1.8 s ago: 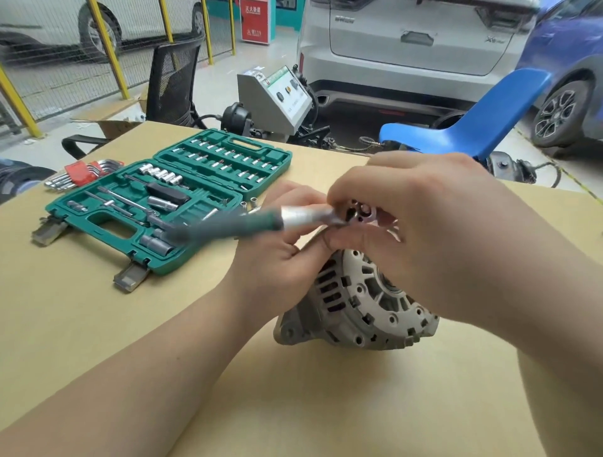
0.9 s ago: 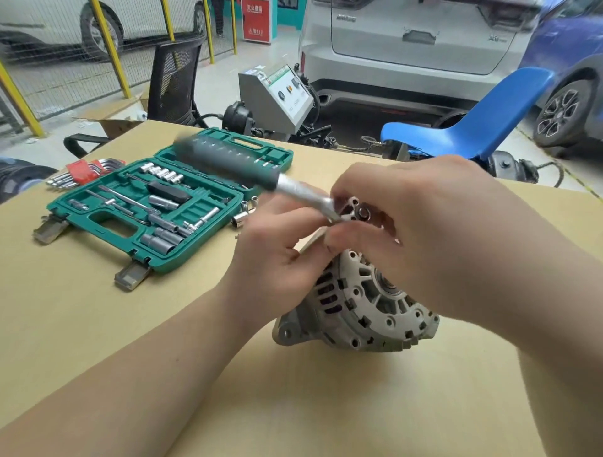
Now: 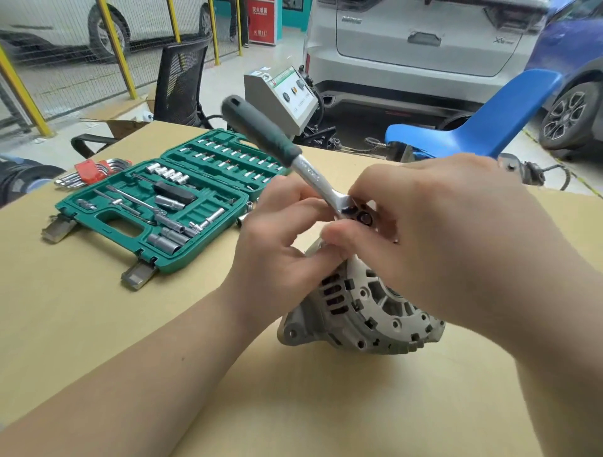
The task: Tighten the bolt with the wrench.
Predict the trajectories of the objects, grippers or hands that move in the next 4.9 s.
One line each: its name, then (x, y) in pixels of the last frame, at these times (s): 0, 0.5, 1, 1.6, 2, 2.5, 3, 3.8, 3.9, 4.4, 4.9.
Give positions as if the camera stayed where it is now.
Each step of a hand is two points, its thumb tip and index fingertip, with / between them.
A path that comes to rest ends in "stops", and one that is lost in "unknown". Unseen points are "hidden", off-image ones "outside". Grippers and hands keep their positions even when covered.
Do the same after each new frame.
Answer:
ratchet wrench with green-black handle: (295, 158) (289, 183) (298, 254) (305, 276) (289, 173) (299, 153) (311, 146) (288, 255) (286, 218) (284, 268) (288, 267)
left hand: (346, 230)/(349, 215) (354, 229)/(350, 224) (349, 233)/(350, 222) (342, 228)/(348, 222) (348, 226)/(357, 222) (344, 225)/(350, 220) (342, 227)/(346, 223) (335, 225)/(343, 226) (338, 227)/(343, 223) (344, 229)/(347, 221) (346, 227)/(347, 221)
right hand: (329, 227)/(361, 222) (344, 224)/(351, 220) (356, 233)/(349, 225) (353, 227)/(350, 216) (344, 223)/(354, 215) (340, 216)/(356, 212) (336, 209)/(369, 216) (350, 243)/(350, 221) (344, 238)/(354, 220) (345, 246)/(341, 224) (347, 239)/(343, 221)

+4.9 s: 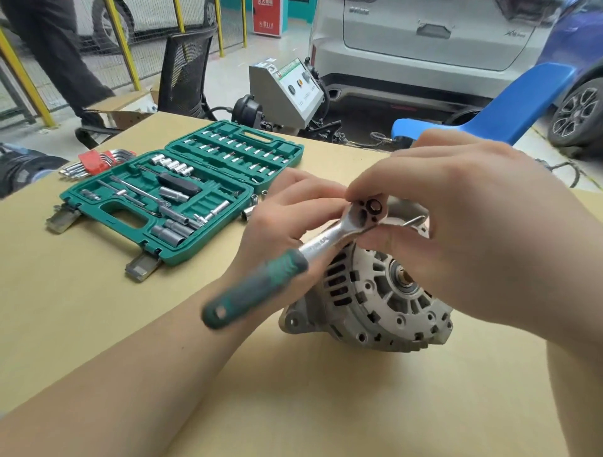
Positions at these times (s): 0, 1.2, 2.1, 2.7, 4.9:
ratchet wrench with green-black handle: (296, 261) (300, 149) (284, 177) (323, 135) (289, 144)
grey metal alternator: (368, 286) (368, 286) (368, 286) (368, 286) (380, 278)
left hand: (355, 221)/(356, 215) (358, 221)/(349, 211) (353, 226)/(351, 213) (349, 221)/(342, 217) (339, 214)/(347, 217)
right hand: (357, 233)/(354, 214) (344, 218)/(368, 209) (347, 216)/(369, 207) (340, 216)/(384, 212) (299, 153)/(237, 123)

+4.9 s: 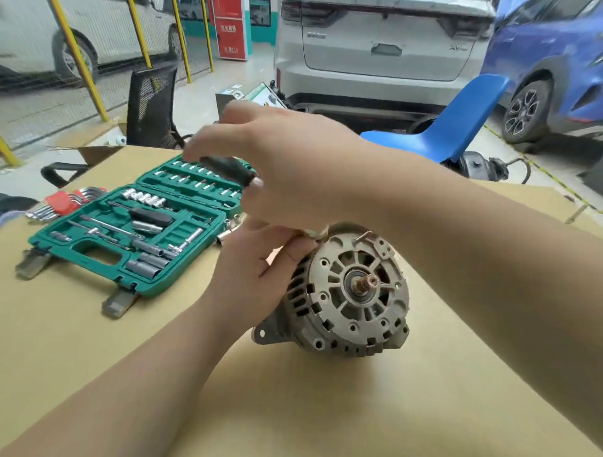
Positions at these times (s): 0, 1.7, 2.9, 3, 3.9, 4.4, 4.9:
ratchet wrench with green-black handle: (247, 176) (359, 215) (338, 197) (340, 203) (366, 169) (255, 235) (264, 286)
left hand: (300, 233)/(309, 235) (310, 242)/(306, 224) (294, 236)/(300, 233) (297, 238)/(305, 233) (291, 220)/(293, 200) (280, 222)/(276, 236) (297, 239)/(307, 252)
right hand: (256, 183)/(197, 161) (322, 234)/(307, 224) (315, 237)/(294, 190) (310, 244)/(297, 213) (330, 174)/(317, 152) (309, 243)/(298, 222) (290, 234)/(316, 238)

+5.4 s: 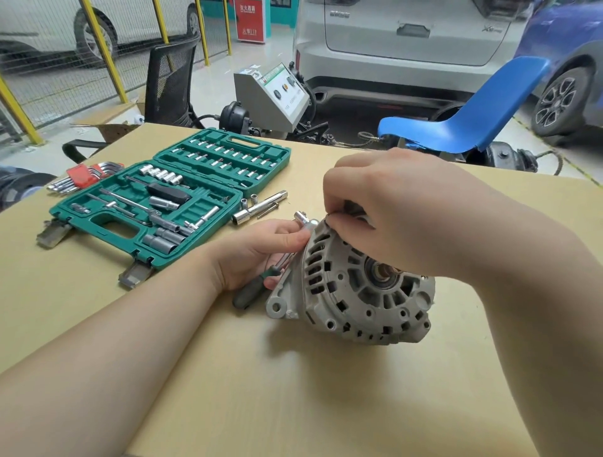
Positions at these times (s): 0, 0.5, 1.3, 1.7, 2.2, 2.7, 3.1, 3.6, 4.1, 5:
grey metal alternator: (356, 278) (359, 265) (362, 265) (363, 268) stops
left hand: (324, 238)/(320, 251) (329, 222)/(326, 260) (324, 240)/(321, 255) (330, 246)/(324, 256) stops
right hand: (331, 205)/(341, 216) (347, 192)/(360, 198) (346, 195)/(359, 202) (339, 193)/(363, 204) (344, 207)/(355, 208) (346, 207)/(356, 209) (344, 207)/(349, 205) (340, 201)/(351, 202) (332, 193)/(356, 205) (335, 199)/(355, 201)

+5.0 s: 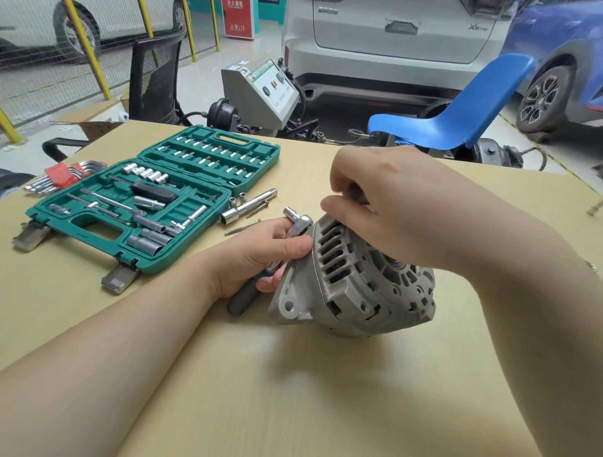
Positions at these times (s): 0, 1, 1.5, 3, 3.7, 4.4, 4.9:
left hand: (316, 247)/(321, 252) (315, 250)/(320, 252) (314, 246)/(319, 250) (318, 244)/(324, 250) (315, 244)/(318, 251) (317, 243)/(319, 254) (313, 239)/(314, 235)
right hand: (324, 196)/(345, 198) (327, 205)/(342, 204) (328, 198)/(342, 205) (326, 196)/(342, 199) (321, 188)/(342, 198) (327, 170)/(349, 189) (276, 202)/(285, 196)

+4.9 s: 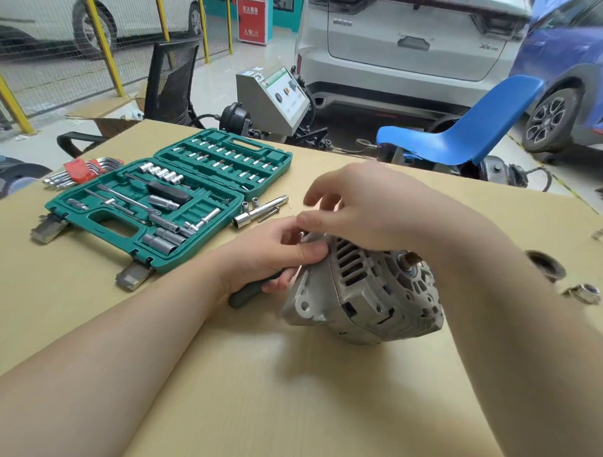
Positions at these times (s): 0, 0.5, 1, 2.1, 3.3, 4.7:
ratchet wrench with green-black handle: (276, 273) (287, 229) (282, 245) (411, 185) (298, 165) (287, 179)
grey metal alternator: (366, 278) (352, 282) (351, 291) (351, 291) (351, 291) (345, 299)
left hand: (326, 248)/(326, 244) (320, 230)/(314, 232) (308, 228)/(318, 222) (337, 203)/(338, 164) (307, 180)/(316, 162) (333, 242)/(336, 219)
right hand: (294, 211)/(302, 205) (299, 200)/(293, 199) (317, 190)/(308, 189) (442, 96)/(427, 93) (331, 217)/(338, 184) (336, 234)/(330, 223)

